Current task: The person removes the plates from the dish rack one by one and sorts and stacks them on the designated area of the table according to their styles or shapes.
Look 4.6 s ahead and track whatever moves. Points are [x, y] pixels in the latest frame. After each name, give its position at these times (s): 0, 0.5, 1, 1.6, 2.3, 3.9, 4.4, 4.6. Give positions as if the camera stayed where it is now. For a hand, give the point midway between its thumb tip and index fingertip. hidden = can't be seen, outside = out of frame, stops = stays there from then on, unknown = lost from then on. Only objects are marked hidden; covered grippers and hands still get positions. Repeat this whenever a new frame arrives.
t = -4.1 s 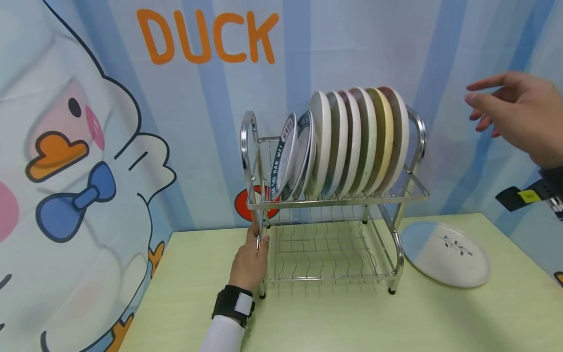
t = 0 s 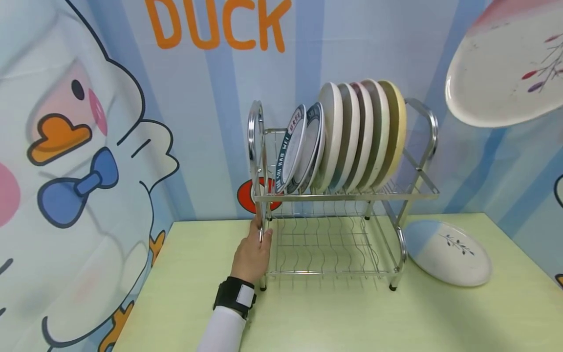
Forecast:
pink and white plate with leaf sprig: hidden hidden [480, 182] [454, 222] [450, 232] [449, 248] stops

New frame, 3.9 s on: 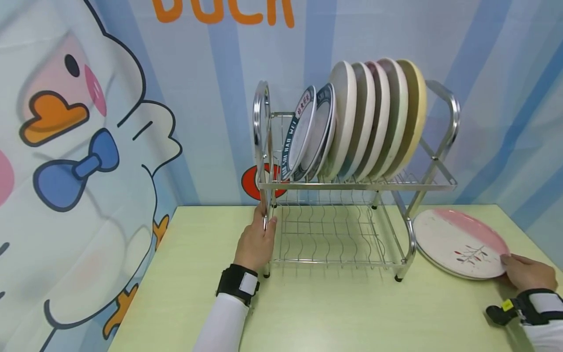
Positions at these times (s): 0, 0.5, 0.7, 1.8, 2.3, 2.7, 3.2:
right hand: [496, 251] [491, 252] [492, 252] [505, 229] unknown

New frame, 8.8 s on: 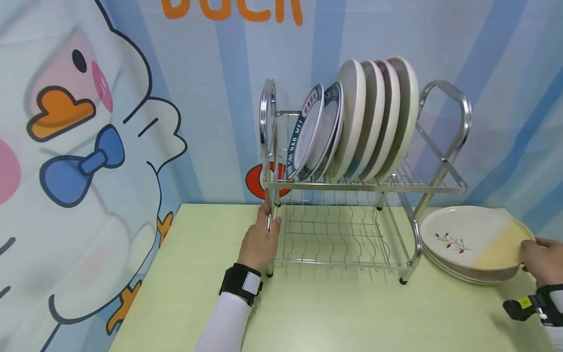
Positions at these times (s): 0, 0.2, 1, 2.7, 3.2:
right hand: [517, 234] [513, 243] [504, 249] unknown

